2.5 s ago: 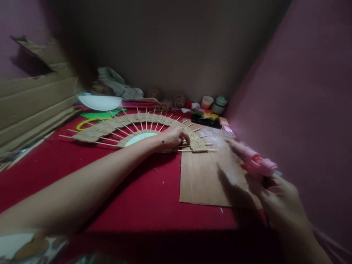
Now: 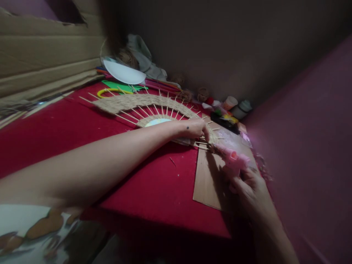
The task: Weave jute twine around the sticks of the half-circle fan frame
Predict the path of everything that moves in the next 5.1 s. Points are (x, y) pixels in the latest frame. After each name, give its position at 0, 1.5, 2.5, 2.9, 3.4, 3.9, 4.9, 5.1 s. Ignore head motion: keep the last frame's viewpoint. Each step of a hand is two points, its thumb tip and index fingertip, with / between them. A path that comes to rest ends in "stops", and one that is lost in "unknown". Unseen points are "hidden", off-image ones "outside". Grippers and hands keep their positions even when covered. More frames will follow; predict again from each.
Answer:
pink hot glue gun: (233, 161) (234, 160) (251, 165) (262, 173) (260, 180) (266, 185) stops
left hand: (199, 135)/(207, 141) (200, 134)/(207, 140) (200, 135)/(206, 140) (196, 135)/(203, 139) (197, 136)/(200, 139) (199, 142)/(201, 143) (201, 141)/(203, 144) (202, 141)/(204, 144)
right hand: (228, 168)/(220, 160) (229, 170)/(223, 161) (243, 175)/(236, 170) (262, 183)/(264, 173) (263, 187)/(260, 171) (217, 149)/(207, 145) stops

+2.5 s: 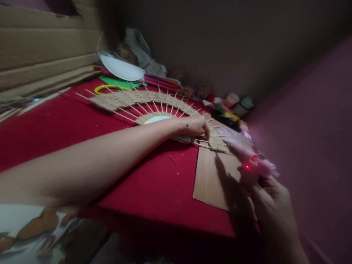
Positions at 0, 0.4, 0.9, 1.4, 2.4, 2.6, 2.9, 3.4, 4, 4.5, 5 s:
pink hot glue gun: (252, 164) (264, 171) (262, 178) (264, 183) stops
left hand: (200, 133)/(207, 138) (196, 133)/(204, 137) (197, 133)/(200, 137) (199, 140)/(202, 141) (202, 139)/(204, 142) (202, 139)/(204, 142) (202, 140)/(204, 141) stops
right hand: (244, 173)/(237, 168) (263, 182)/(266, 171) (264, 185)/(261, 169) (218, 147)/(207, 143) (216, 146)/(206, 143) (216, 146)/(206, 143) (215, 146)/(206, 144) (216, 146)/(207, 144) (221, 147)/(214, 142) (214, 147)/(207, 144) (217, 147)/(209, 144)

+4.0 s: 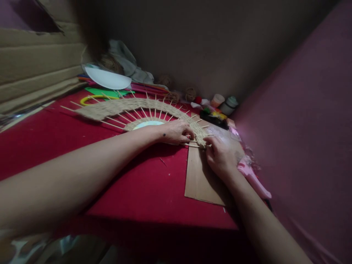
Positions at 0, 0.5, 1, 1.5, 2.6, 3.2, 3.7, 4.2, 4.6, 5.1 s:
half-circle stick fan frame woven with jute: (146, 115) (146, 115) (146, 115) (147, 116) (151, 114) (159, 113) (162, 113) (166, 113) (161, 112) (164, 112)
left hand: (190, 140)/(194, 142) (192, 141)/(197, 142) (191, 142)/(197, 144) (193, 141)/(197, 142) (193, 138)/(195, 141) (193, 140)/(195, 142) (197, 141)/(199, 142) (199, 133)/(195, 134) (197, 141)/(194, 143) (197, 142)/(195, 144)
right hand: (209, 146)/(202, 141) (203, 146)/(196, 144) (205, 146)/(198, 144) (207, 148)/(199, 143) (215, 141)/(215, 144) (223, 136)/(216, 142) (221, 137)/(216, 142) (221, 139)/(216, 140) (216, 144)/(212, 140) (216, 144)/(213, 140)

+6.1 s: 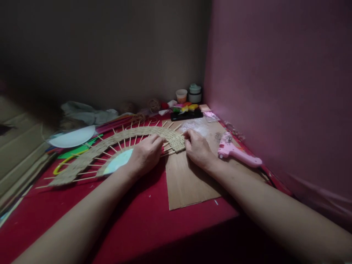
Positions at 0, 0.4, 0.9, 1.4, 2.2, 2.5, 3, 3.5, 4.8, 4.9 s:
half-circle stick fan frame woven with jute: (118, 145) (119, 143) (120, 143) (121, 143) (122, 143) (121, 143) (128, 144) (130, 146) (127, 121) (127, 119)
left hand: (162, 144)/(165, 143) (169, 149)/(172, 149) (168, 149)/(172, 148) (168, 150)/(172, 150) (169, 150)/(172, 151) (171, 154)/(171, 155) (143, 141)/(136, 151) (106, 158)/(104, 152) (127, 176)/(127, 182) (126, 178)/(126, 183)
right hand: (189, 141)/(183, 139) (188, 141)/(183, 139) (188, 141)/(182, 139) (188, 141)/(182, 139) (188, 141)/(182, 138) (188, 142)/(181, 139) (186, 136)/(183, 140) (161, 157)/(157, 160) (153, 141)/(153, 137) (155, 141)/(153, 135)

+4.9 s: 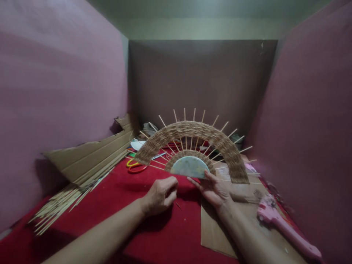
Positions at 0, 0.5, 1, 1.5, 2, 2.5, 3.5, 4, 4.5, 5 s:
half-circle stick fan frame woven with jute: (189, 148) (188, 149) (187, 147) (186, 146) (182, 151) (180, 152) (175, 169) (182, 170) (174, 166) (167, 169)
scissors with yellow and red handles: (140, 164) (140, 164) (140, 164) (140, 164) (140, 164) (140, 164) (140, 164) (148, 159) (130, 131) (135, 151)
left hand: (173, 190)/(173, 194) (177, 186)/(173, 190) (173, 185)/(172, 188) (180, 180)/(178, 181) (175, 173)/(173, 178) (174, 175)/(177, 176) (147, 156)/(147, 155) (137, 166)/(144, 160) (131, 139)/(123, 138) (135, 158)/(130, 156)
right hand: (202, 171)/(202, 166) (202, 171)/(202, 165) (201, 171)/(200, 165) (201, 171)/(200, 164) (196, 175)/(195, 169) (195, 173)/(193, 168) (193, 182)/(190, 176) (200, 182)/(198, 183) (189, 178)/(189, 178) (179, 199)/(175, 202)

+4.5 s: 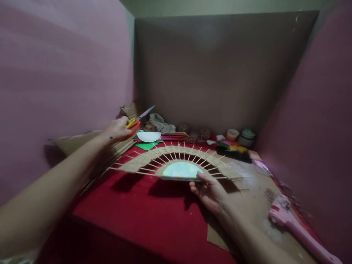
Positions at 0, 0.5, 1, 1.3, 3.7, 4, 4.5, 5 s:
half-circle stick fan frame woven with jute: (180, 158) (173, 161) stops
scissors with yellow and red handles: (136, 121) (142, 141) (134, 154) stops
small red yarn ball: (213, 137) (213, 137) (213, 137) (213, 137) (218, 124) (212, 161) (208, 174) (207, 179)
left hand: (137, 129)/(130, 128) (142, 148)/(137, 146) (145, 148)/(140, 148) (196, 170)/(193, 175) (197, 209)/(206, 209) (203, 181)/(204, 185) (203, 175)/(201, 168) (203, 178)/(203, 175)
right hand: (196, 173)/(197, 172) (186, 194)/(181, 195) (187, 187)/(190, 190) (199, 175)/(198, 181) (221, 121)/(215, 122) (217, 157)/(208, 156) (212, 167)/(207, 170) (211, 170)/(202, 173)

